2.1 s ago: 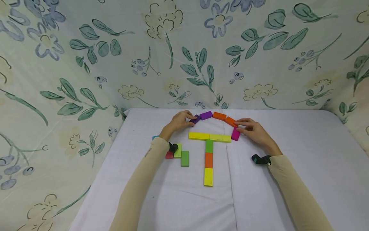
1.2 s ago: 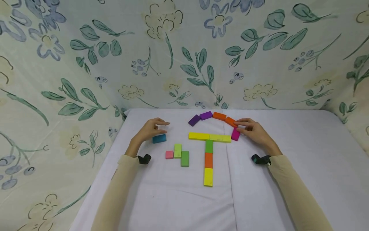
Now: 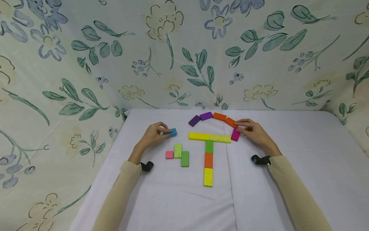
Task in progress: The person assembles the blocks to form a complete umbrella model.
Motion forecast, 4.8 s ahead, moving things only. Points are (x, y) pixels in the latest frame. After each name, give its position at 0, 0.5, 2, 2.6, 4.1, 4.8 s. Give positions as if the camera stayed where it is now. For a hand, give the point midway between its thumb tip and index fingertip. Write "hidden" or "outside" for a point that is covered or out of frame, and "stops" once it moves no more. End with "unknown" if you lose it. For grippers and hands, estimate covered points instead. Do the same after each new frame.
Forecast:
blue rectangular block: (170, 133) (180, 127) (187, 130) stops
left hand: (173, 134) (183, 128) (188, 131) stops

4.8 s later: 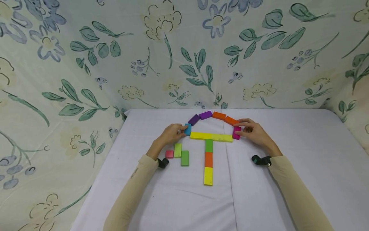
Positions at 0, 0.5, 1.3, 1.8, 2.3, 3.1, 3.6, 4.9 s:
left hand: (190, 131) (190, 131) (189, 131) (189, 130) (189, 130) (189, 130) (189, 130) (179, 151)

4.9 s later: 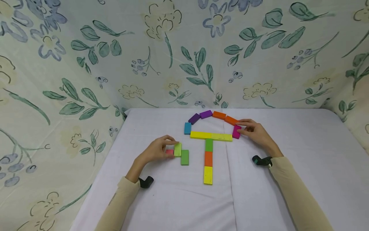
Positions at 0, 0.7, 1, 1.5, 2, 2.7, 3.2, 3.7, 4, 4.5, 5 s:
pale lime rectangular block: (178, 150) (178, 151) (189, 167) (194, 178) (193, 179) (193, 179) (199, 186) stops
left hand: (179, 150) (180, 153) (191, 170) (197, 180) (195, 179) (195, 179) (200, 186) stops

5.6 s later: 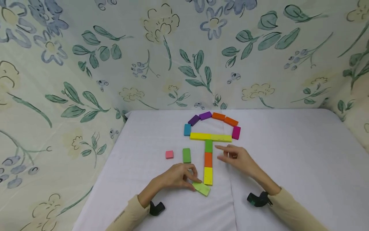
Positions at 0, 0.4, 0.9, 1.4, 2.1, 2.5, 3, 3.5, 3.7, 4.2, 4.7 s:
green rectangular block: (187, 155) (187, 155) (187, 155) (187, 155) (187, 155) (185, 158) (185, 173) (187, 176) stops
left hand: (201, 188) (201, 188) (201, 187) (194, 167) (189, 159) (188, 161) (187, 176) (189, 178) (189, 177) (190, 177) (177, 160)
right hand: (221, 153) (209, 186) stops

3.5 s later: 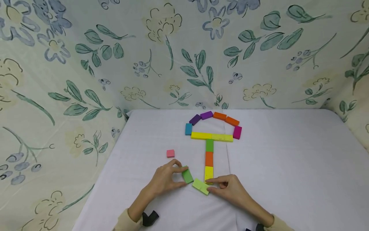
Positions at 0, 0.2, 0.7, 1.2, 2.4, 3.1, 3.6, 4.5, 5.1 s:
small pink square block: (171, 153) (171, 153) (171, 153) (171, 153) (173, 154) (180, 159) stops
left hand: (190, 177) (190, 177) (191, 177) (178, 159) (176, 155) (183, 159) stops

